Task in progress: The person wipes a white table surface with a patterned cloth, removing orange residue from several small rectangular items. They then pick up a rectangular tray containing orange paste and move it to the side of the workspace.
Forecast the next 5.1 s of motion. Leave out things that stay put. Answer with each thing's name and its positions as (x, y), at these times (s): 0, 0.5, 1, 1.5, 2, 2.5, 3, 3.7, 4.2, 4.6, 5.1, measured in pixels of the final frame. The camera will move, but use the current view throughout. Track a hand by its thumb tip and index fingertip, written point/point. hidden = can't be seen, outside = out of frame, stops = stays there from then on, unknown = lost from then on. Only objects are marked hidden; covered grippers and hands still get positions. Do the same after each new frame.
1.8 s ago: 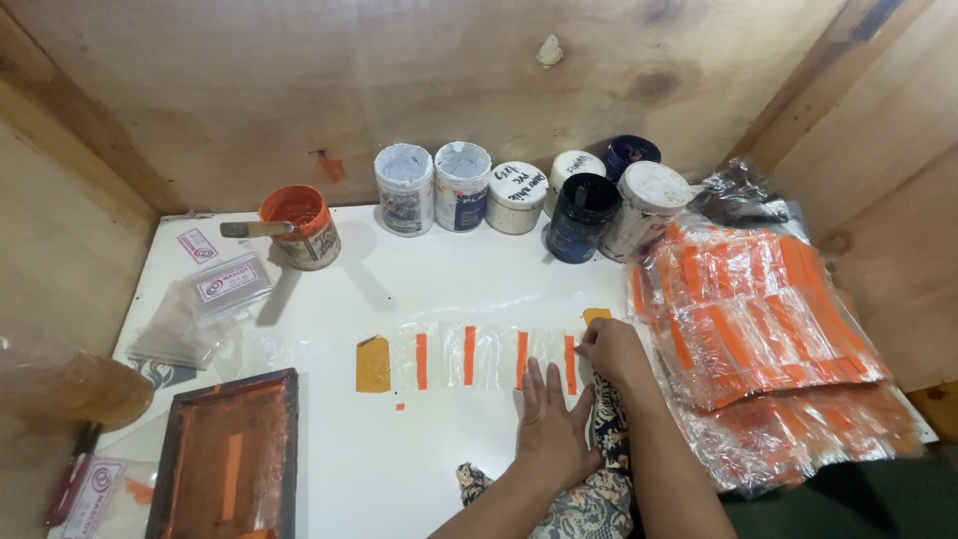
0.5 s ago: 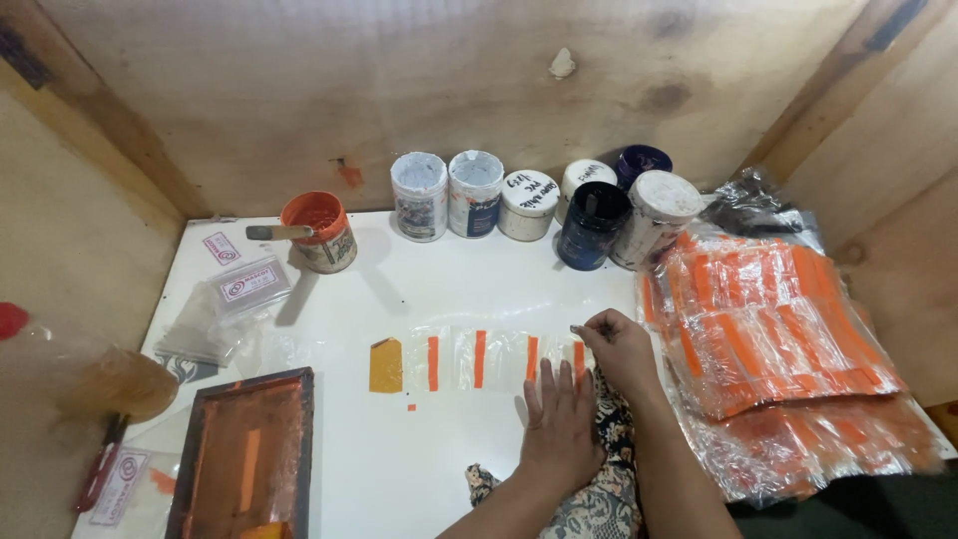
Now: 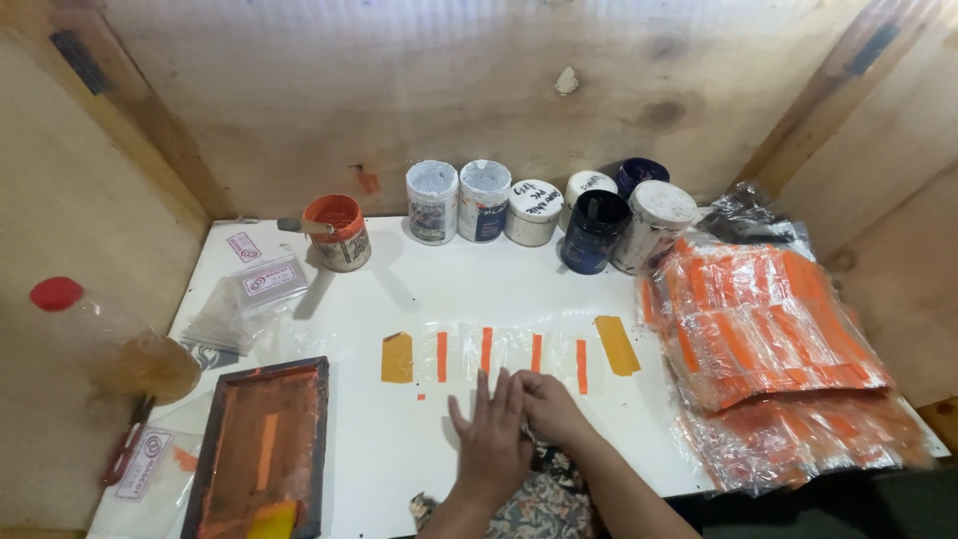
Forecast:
clear plastic strip with orange stripes: (510, 356) (514, 358) (516, 357) (530, 351) (527, 348) (521, 342) (521, 344) (606, 334) (785, 324) (802, 323) (789, 330)
patterned cloth: (545, 491) (444, 481) (454, 427) stops
left hand: (520, 435)/(516, 375) (382, 421)/(405, 412) (412, 338)/(403, 326) (435, 336)/(422, 333) (427, 335)/(429, 344) (428, 327)/(427, 339) (431, 334)/(427, 340) (493, 311)/(483, 308) (676, 323)/(657, 312) (709, 330)/(693, 321) (698, 337)/(669, 322)
right hand: (506, 389)/(503, 402) (609, 341)/(600, 333) (598, 342)/(595, 338) (616, 330)/(610, 329) (612, 326)/(610, 322) (604, 339)/(608, 318) (605, 343)/(603, 320) (703, 331)/(703, 302) (880, 313)/(886, 286) (894, 312)/(900, 286) (878, 311)/(891, 296)

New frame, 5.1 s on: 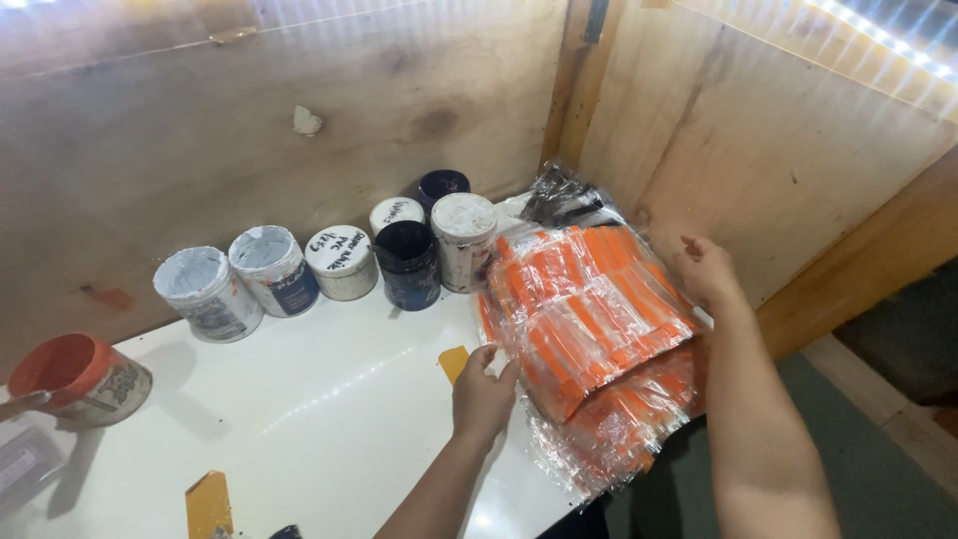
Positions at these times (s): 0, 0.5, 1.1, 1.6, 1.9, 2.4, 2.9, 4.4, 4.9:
patterned cloth: (281, 533) outside outside (308, 489) (351, 464) (333, 520) outside (268, 454) (282, 406)
left hand: (518, 359)/(494, 347) (366, 531)/(329, 499) (347, 530)/(270, 493) (417, 432)/(374, 383) (457, 412)/(430, 367) (446, 477)/(429, 423) outside (264, 381)/(212, 393) (157, 476)/(221, 399)
right hand: (675, 258)/(682, 240) (485, 383)/(476, 358) (363, 452)/(351, 441) (470, 344)/(464, 329) (475, 348)/(475, 325) (464, 343)/(460, 329) (431, 360)/(426, 350) outside (355, 426)/(349, 431)

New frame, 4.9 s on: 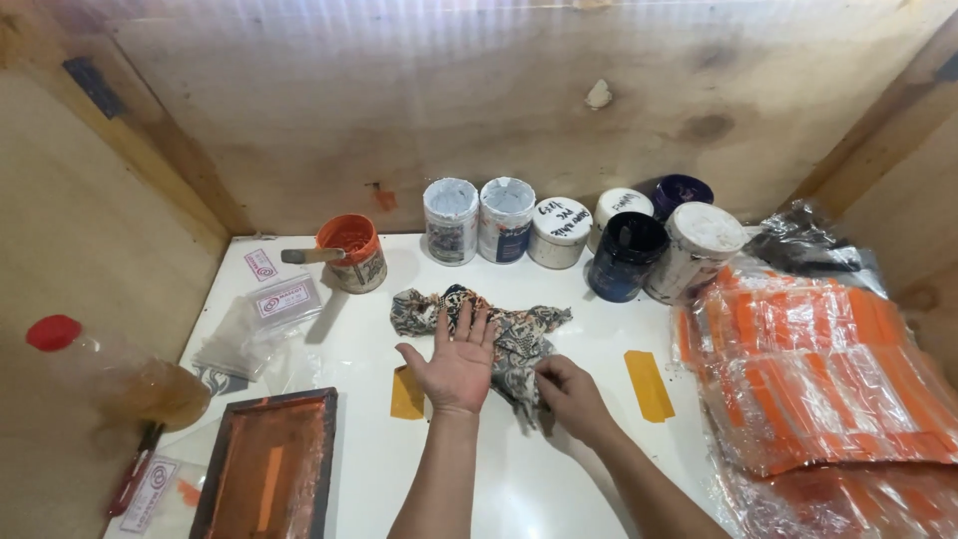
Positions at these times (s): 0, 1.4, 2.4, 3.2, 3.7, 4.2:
patterned cloth: (501, 332) (498, 289) stops
plain clear plastic strip: hidden hidden (281, 359) (485, 346) (503, 335) (507, 340)
left hand: (395, 345)/(442, 307) (488, 334)/(455, 315) (352, 318)/(304, 323) (520, 360)/(520, 344) (445, 330)/(450, 329) (471, 335)/(474, 330)
right hand: (539, 378)/(533, 379) (521, 336)/(533, 313) (524, 336)/(535, 316) (516, 351)/(496, 345) (556, 310)/(570, 313) (550, 319)/(557, 317)

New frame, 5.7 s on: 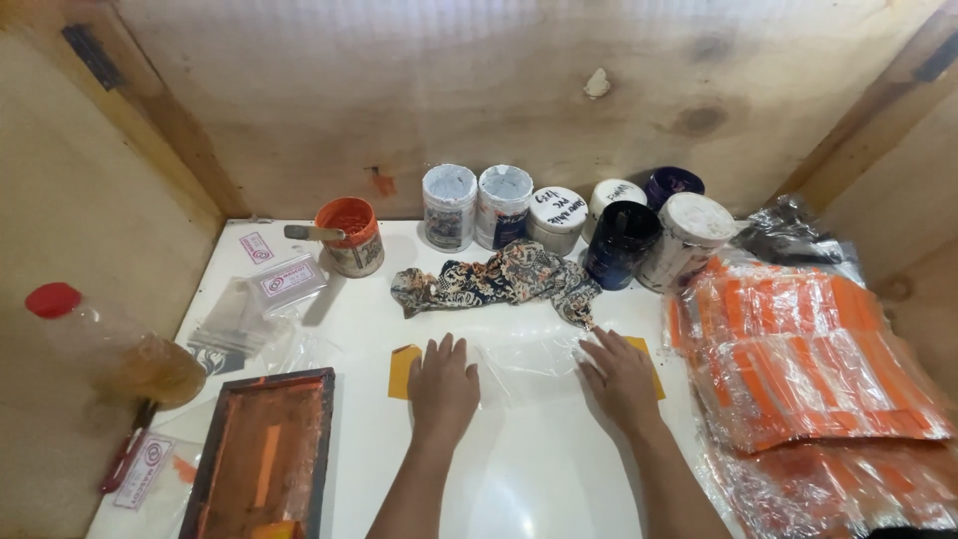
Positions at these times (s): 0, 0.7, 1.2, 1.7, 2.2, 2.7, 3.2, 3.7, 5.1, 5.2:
left hand: (471, 364)/(463, 342) (452, 380)/(449, 365) (444, 375)/(444, 359) (446, 374)/(443, 357) (443, 373)/(443, 358) (442, 375)/(437, 367) (423, 374)/(428, 358) (429, 374)/(434, 362) (435, 368)/(436, 379) (439, 367)/(436, 387)
right hand: (584, 359)/(579, 345) (583, 369)/(581, 348) (601, 367)/(598, 354) (592, 375)/(590, 362) (590, 374)/(590, 361) (593, 375)/(592, 370) (631, 359)/(618, 342) (611, 368)/(602, 370) (603, 363)/(601, 357) (604, 364)/(600, 358)

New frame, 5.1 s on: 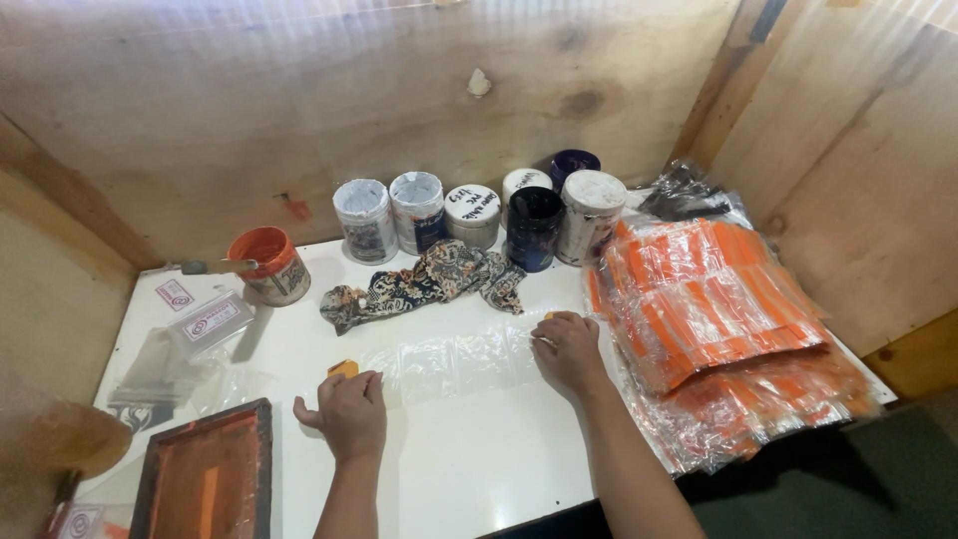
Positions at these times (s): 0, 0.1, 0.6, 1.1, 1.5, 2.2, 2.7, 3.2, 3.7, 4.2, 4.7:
left hand: (375, 378)/(378, 388) (378, 375)/(378, 395) (362, 388)/(369, 379) (377, 376)/(377, 397) (376, 375)/(376, 404) (378, 378)/(374, 385) (378, 380)/(378, 376) (367, 397)/(364, 383) (390, 411)/(374, 391) (396, 411)/(380, 398) (383, 412)/(372, 383)
right hand: (535, 342)/(532, 337) (536, 342)/(532, 337) (538, 340)/(533, 338) (538, 342)/(532, 340) (537, 341)/(532, 338) (536, 342)/(532, 338) (537, 342)/(531, 344) (562, 331)/(552, 321) (554, 331)/(552, 322) stops

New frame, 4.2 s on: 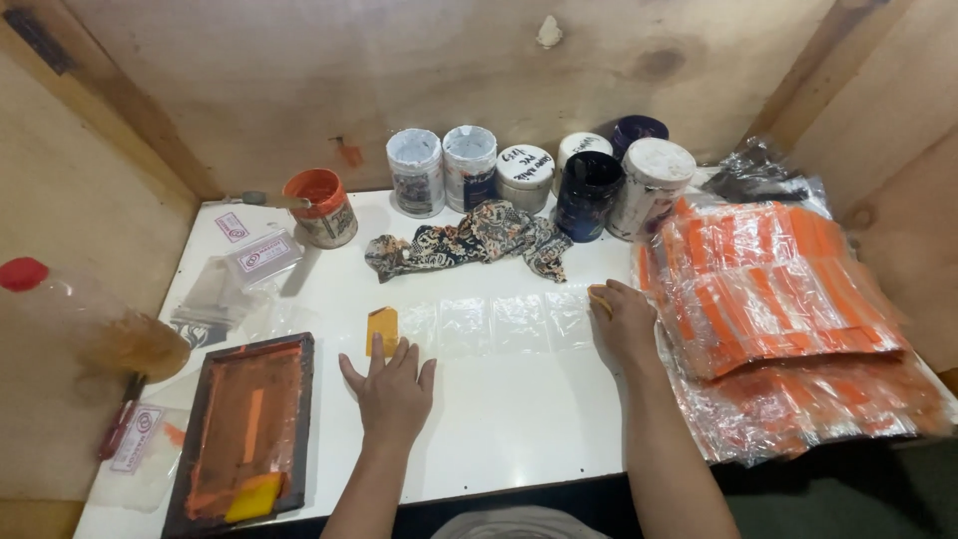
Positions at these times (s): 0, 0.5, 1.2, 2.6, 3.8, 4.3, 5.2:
rectangular screen tray with orange paste: (249, 428) (249, 428) (249, 428) (293, 400) (570, 328) (572, 325) (574, 321)
left hand: (430, 362)/(415, 348) (417, 361)/(410, 332) (401, 353)/(394, 336) (221, 412)/(221, 390) (550, 402)/(513, 315) (549, 392)/(521, 321) (547, 393)/(536, 330)
right hand: (595, 298)/(588, 293) (594, 306)/(589, 300) (593, 306)/(595, 292) (303, 423)/(333, 354) (645, 323)/(634, 317) (624, 337)/(622, 326) (638, 328)/(628, 323)

